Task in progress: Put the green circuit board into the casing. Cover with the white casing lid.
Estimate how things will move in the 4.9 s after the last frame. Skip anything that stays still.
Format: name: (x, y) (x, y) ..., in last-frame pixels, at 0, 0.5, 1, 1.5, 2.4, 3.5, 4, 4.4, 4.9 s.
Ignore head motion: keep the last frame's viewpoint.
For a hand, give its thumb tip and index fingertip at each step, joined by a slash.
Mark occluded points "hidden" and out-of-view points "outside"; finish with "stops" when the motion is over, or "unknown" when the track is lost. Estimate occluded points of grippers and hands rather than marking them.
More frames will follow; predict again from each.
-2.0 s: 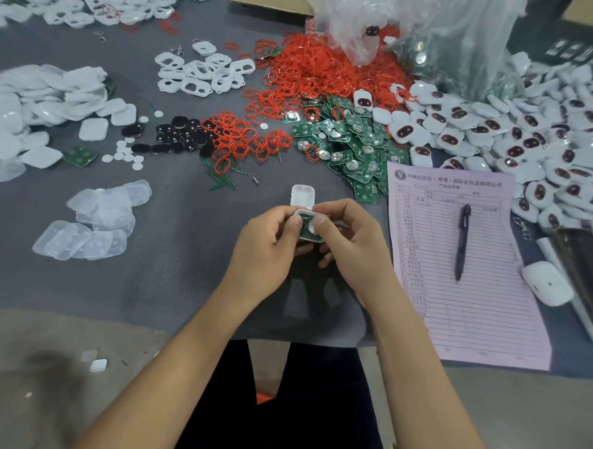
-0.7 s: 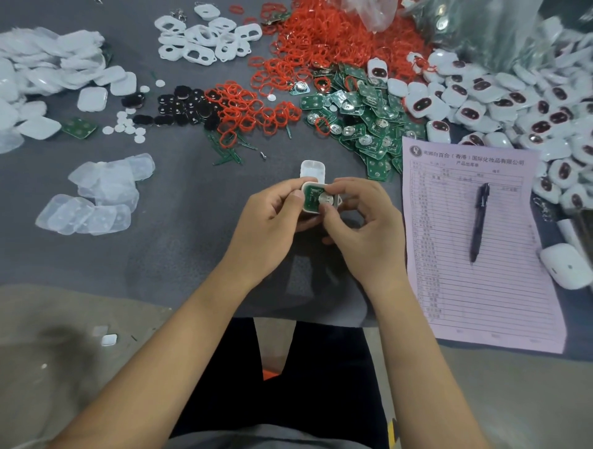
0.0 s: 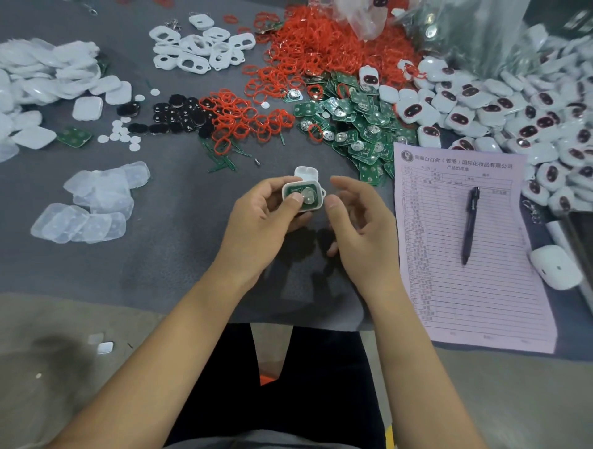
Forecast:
white casing with dark oval face: (303, 195) (310, 203) (300, 197) (272, 185) (292, 192) (290, 200) (291, 200) (286, 195) (284, 195)
green circuit board: (303, 195) (310, 201) (300, 196) (272, 185) (292, 193) (291, 200) (295, 201) (286, 195) (284, 195)
white casing lid: (307, 174) (307, 174) (307, 174) (304, 179) (327, 192) hidden hidden (326, 200) (333, 185)
left hand: (296, 199)/(302, 185) (305, 207)/(314, 191) (301, 200)/(300, 186) (266, 180)/(275, 174) (289, 192)/(295, 173) (276, 192)/(306, 186) (280, 197)/(306, 188) (270, 194)/(294, 180) (268, 186)/(291, 179)
right hand: (334, 200)/(335, 184) (326, 200)/(325, 196) (332, 191)/(326, 192) (301, 197)/(311, 173) (342, 183)/(338, 177) (296, 201)/(296, 190) (297, 200)/(294, 190) (347, 185)/(349, 170) (324, 191)/(339, 173)

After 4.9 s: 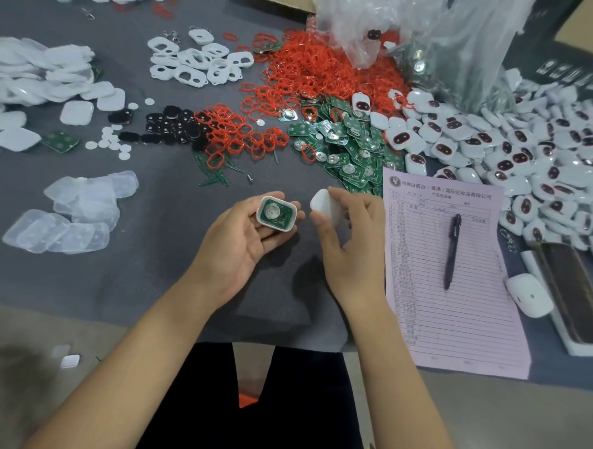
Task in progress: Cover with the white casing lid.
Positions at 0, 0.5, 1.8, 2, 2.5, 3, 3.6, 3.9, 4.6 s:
white casing lid: (325, 206) (280, 211) (273, 210) (269, 207) (285, 209) (275, 208) (277, 215) (279, 210) (283, 211)
left hand: (260, 203)/(284, 198) (253, 198)/(290, 204) (268, 203)/(285, 198) (266, 202)/(285, 197) (269, 202)/(284, 194) (263, 206)/(277, 200) (272, 217)/(282, 207) stops
right hand: (316, 212)/(331, 195) (273, 218)/(287, 194) (297, 197)/(289, 208) (282, 197)/(276, 204) (298, 196)/(295, 211) (294, 204)/(285, 201) (290, 210)/(283, 212) (293, 210)/(286, 204) (301, 205)/(297, 200)

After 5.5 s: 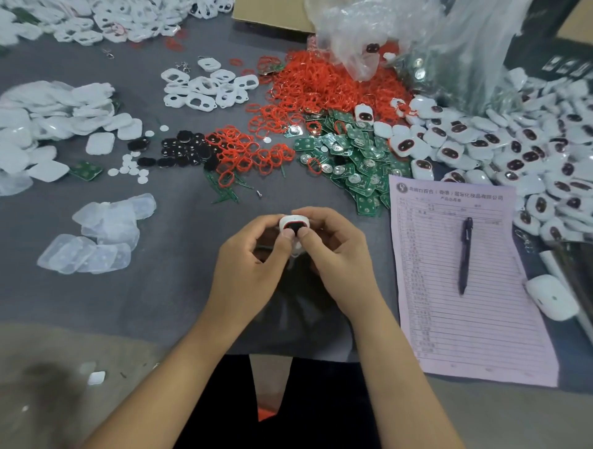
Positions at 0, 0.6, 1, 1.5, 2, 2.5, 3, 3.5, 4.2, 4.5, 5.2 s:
white casing with dark oval face: (294, 230) (290, 234) (292, 232) (281, 220) (292, 223) (293, 223) (294, 224) (294, 224) (294, 225) (304, 218) (426, 274)
left hand: (286, 230)/(293, 220) (287, 233)/(291, 226) (283, 232)/(291, 222) (270, 216)/(274, 209) (283, 223)/(285, 212) (282, 224)/(285, 213) (282, 223)/(285, 213) (278, 223)/(285, 208) (278, 223)/(286, 208) (296, 223)/(302, 211) (391, 231)/(411, 243)
right hand: (304, 231)/(294, 218) (301, 235)/(289, 222) (303, 232)/(291, 221) (290, 238)/(282, 226) (295, 232)/(292, 239) (296, 234)/(291, 237) (296, 233)/(293, 237) (292, 236)/(290, 218) (290, 236)/(288, 216) (306, 228)/(312, 204) (440, 274)/(422, 253)

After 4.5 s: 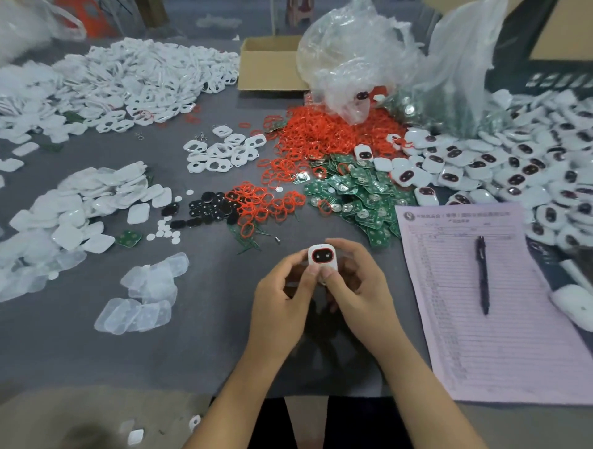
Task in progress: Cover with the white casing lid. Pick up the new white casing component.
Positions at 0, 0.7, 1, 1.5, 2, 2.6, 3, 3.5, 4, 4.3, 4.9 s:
white casing with dark oval face: (322, 259) (444, 299) hidden hidden hidden hidden hidden hidden hidden hidden hidden
white casing lid: (97, 243) (97, 243) (97, 243) (97, 243) (97, 243) (97, 243) (103, 242) (78, 231) (77, 231) (87, 233) (169, 166)
left hand: (314, 264)/(318, 253) (404, 262)/(425, 271) (393, 268)/(416, 275) (329, 263)/(337, 263) (194, 285)/(189, 271) (100, 287)/(100, 277) (110, 243)/(104, 236) (60, 226)/(79, 230) (79, 226)/(80, 217) (87, 224)/(94, 222) (187, 164)/(176, 158)
right hand: (324, 268)/(326, 246) (458, 298)/(437, 279) (545, 243)/(576, 216) (342, 266)/(335, 260) (225, 277)/(215, 272) (156, 254)/(153, 257) (149, 192)/(150, 199) (128, 202)/(128, 199) (121, 209)/(123, 204) (134, 192)/(128, 181) (216, 158)/(219, 155)

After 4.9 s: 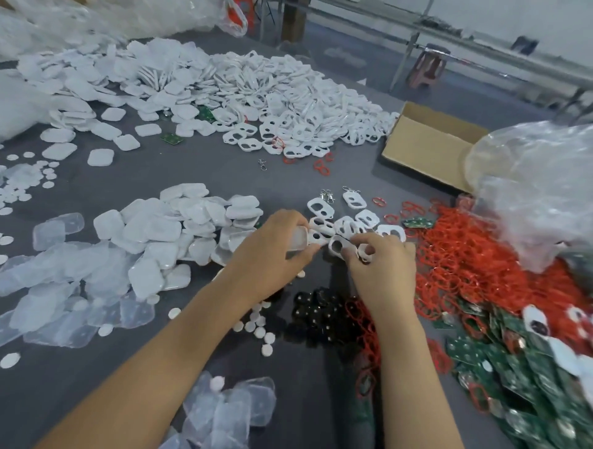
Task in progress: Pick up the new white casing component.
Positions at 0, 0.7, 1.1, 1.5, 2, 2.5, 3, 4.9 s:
white casing lid: (296, 238) (296, 213) (278, 204) (290, 215) (293, 221) (286, 224) (274, 224) (275, 217)
white casing frame with holes: (345, 247) (320, 229) (279, 209) (289, 218) (291, 225) (285, 226) (272, 226) (241, 222)
small white round button: hidden (300, 274) (300, 274) (302, 272) (312, 251) (325, 226) hidden (258, 244)
left hand: (321, 246)/(309, 231) (295, 213)/(304, 197) (289, 203)/(285, 191) (301, 217)/(296, 202) (308, 224)/(305, 208) (291, 213)/(295, 202) (277, 207)/(285, 213) (242, 199)/(282, 193)
right hand: (347, 243)/(351, 238) (336, 224)/(325, 220) (315, 251)/(314, 253) (300, 271)/(308, 269) (300, 271)/(307, 270) (324, 232)/(324, 226) (325, 224)/(326, 236) (311, 226)/(303, 214)

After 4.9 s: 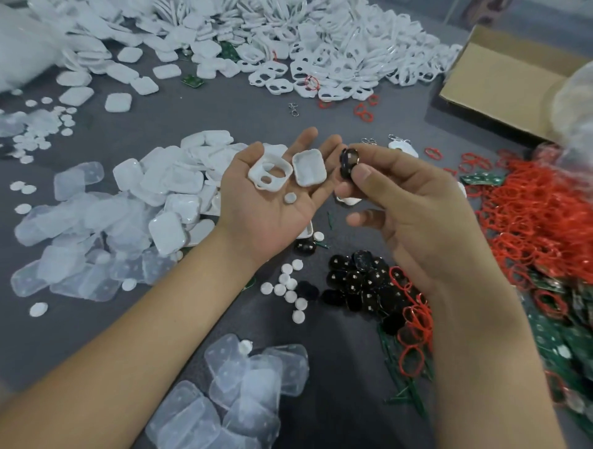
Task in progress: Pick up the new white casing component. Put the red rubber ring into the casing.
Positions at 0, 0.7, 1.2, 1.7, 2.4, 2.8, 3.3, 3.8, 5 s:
white casing lid: (309, 168) (295, 162) (284, 157) (236, 221) (261, 393) outside outside (147, 375) outside
white casing frame with holes: (270, 172) (264, 166) (259, 161) (234, 227) (264, 400) outside outside (148, 379) outside
small white round button: (290, 198) (280, 193) (272, 189) (260, 274) outside outside outside (130, 431) hidden
black oval faceplate: (348, 164) (338, 178) (285, 164) (271, 243) (241, 407) outside outside (127, 386) outside
translucent plastic cover: (285, 368) (285, 368) (285, 368) (290, 369) (419, 400) outside outside (152, 360) outside
right hand: (356, 175)/(348, 159) (347, 172)/(349, 171) (348, 175)/(338, 188) (290, 385)/(287, 343) (428, 410)/(442, 380) outside/(383, 423) (480, 437)/(460, 413) (288, 338)/(285, 332) outside

